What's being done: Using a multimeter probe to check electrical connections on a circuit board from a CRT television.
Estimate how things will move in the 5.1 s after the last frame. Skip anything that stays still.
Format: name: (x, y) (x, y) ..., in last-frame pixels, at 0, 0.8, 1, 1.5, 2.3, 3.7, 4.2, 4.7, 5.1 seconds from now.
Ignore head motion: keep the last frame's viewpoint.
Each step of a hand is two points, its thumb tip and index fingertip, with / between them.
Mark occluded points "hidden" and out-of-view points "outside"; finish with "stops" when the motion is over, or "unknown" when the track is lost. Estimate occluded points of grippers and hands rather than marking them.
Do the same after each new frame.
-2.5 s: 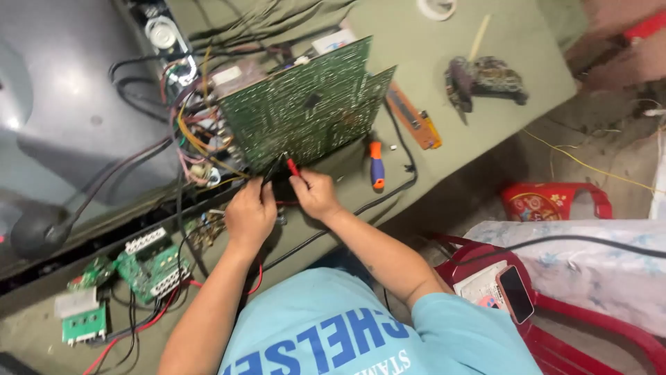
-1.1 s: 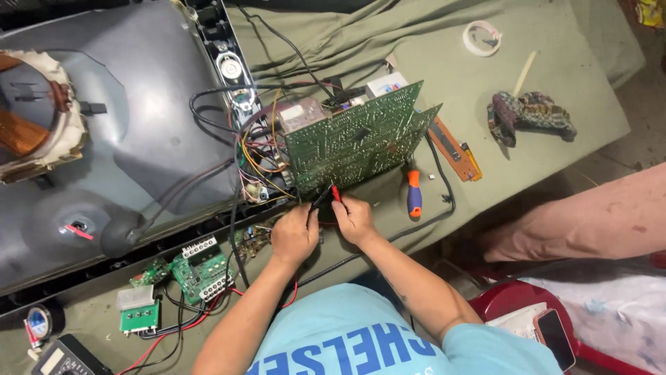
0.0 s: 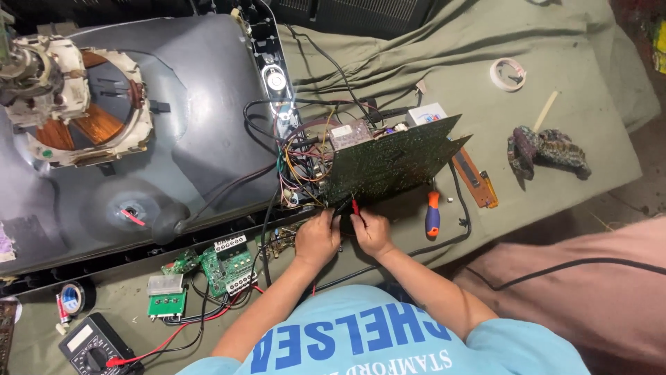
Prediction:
red multimeter probe: (356, 207) (355, 205) (359, 205) (359, 204) (368, 199) (373, 204) stops
black multimeter probe: (339, 210) (338, 209) (340, 208) (342, 208) (348, 205) (354, 205) stops
left hand: (339, 219)/(332, 214) (338, 219)/(330, 215) (339, 219)/(332, 215) (341, 219)/(333, 219) (342, 217)/(336, 211) (350, 212)/(344, 207) stops
right hand: (352, 213)/(360, 226) (354, 212)/(361, 225) (357, 212)/(361, 226) (360, 210)/(364, 221) (366, 209)/(367, 218) (374, 212)/(377, 221) (372, 213)/(379, 223) (379, 210)/(382, 222) (374, 212)/(382, 223)

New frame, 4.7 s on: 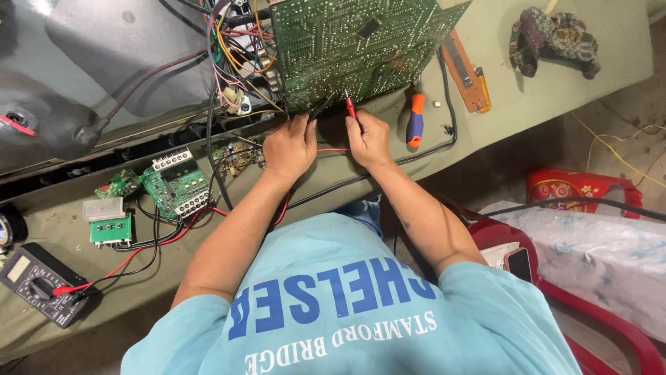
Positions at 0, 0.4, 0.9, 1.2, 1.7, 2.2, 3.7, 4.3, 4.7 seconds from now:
red multimeter probe: (351, 108) (347, 114) (344, 112) (351, 109) (347, 109) (346, 110) (343, 110) (317, 110) (322, 105)
black multimeter probe: (317, 110) (321, 112) (322, 112) (324, 112) (321, 113) (319, 111) (314, 111) (296, 112) (298, 108)
left hand: (314, 122)/(307, 118) (315, 125)/(309, 120) (316, 124)/(310, 117) (317, 125)/(311, 117) (316, 125)/(310, 118) (315, 123)/(307, 118) (309, 123)/(306, 116) (295, 124)/(294, 118) (296, 124)/(294, 120)
right hand: (350, 117)/(354, 132) (344, 120)/(354, 134) (342, 122)/(353, 134) (347, 119)/(356, 133) (345, 120)/(353, 131) (344, 119)/(351, 131) (341, 120)/(349, 129) (318, 121)/(317, 121) (320, 117)/(319, 113)

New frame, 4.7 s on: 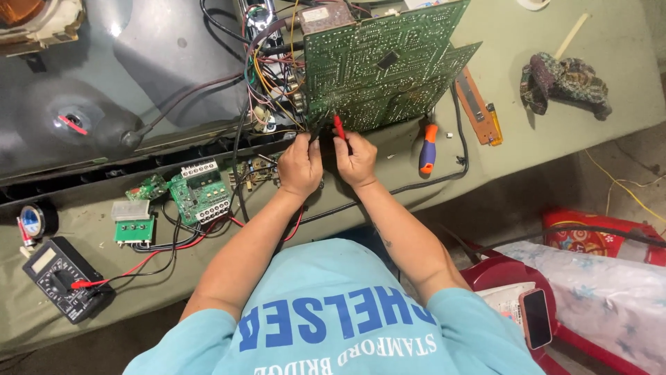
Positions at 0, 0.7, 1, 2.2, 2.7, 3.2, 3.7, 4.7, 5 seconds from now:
red multimeter probe: (339, 127) (347, 122) (349, 122) (339, 132) (349, 132) (348, 125) (342, 122) (344, 113) (343, 126)
black multimeter probe: (317, 129) (329, 123) (331, 123) (323, 136) (329, 128) (334, 126) (322, 123) (315, 122) (324, 137)
left hand: (315, 143)/(313, 140) (326, 138)/(324, 129) (330, 137)/(327, 129) (325, 151)/(324, 151) (325, 144)/(324, 135) (334, 143)/(333, 136) (321, 140)/(322, 139) (315, 135)/(317, 133) (325, 143)/(321, 140)
right hand: (337, 138)/(336, 135) (349, 135)/(344, 131) (351, 137)/(347, 138) (339, 147)/(343, 157) (351, 144)/(352, 155) (351, 140)/(349, 142) (346, 136)/(346, 144) (343, 127)/(337, 132) (342, 138)/(338, 145)

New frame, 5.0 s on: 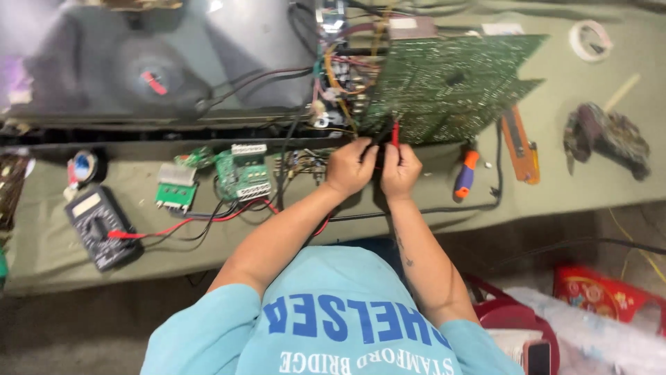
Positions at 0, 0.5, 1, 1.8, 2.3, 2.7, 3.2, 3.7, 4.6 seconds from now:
red multimeter probe: (395, 134) (430, 154) (410, 146) (399, 163) (406, 155) (398, 163) stops
black multimeter probe: (377, 141) (362, 148) (381, 152) (374, 157) (376, 153) stops
left hand: (376, 147)/(372, 143) (374, 147)/(369, 141) (378, 159)/(373, 152) (369, 160)/(363, 163) (369, 161)/(367, 159) stops
right hand: (392, 145)/(386, 152) (426, 151)/(419, 149) (402, 155)/(397, 155) (391, 170)/(397, 158) (397, 167)/(413, 146) (392, 173)/(400, 152) stops

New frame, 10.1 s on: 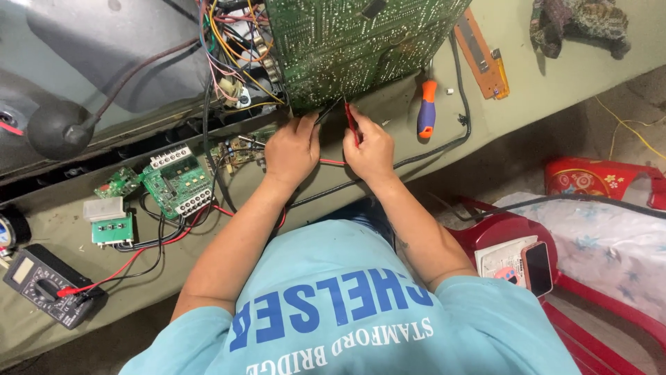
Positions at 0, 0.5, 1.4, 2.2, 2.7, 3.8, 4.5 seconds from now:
left hand: (317, 127)/(315, 118) (321, 131)/(316, 118) outside outside outside outside (315, 149)/(310, 138)

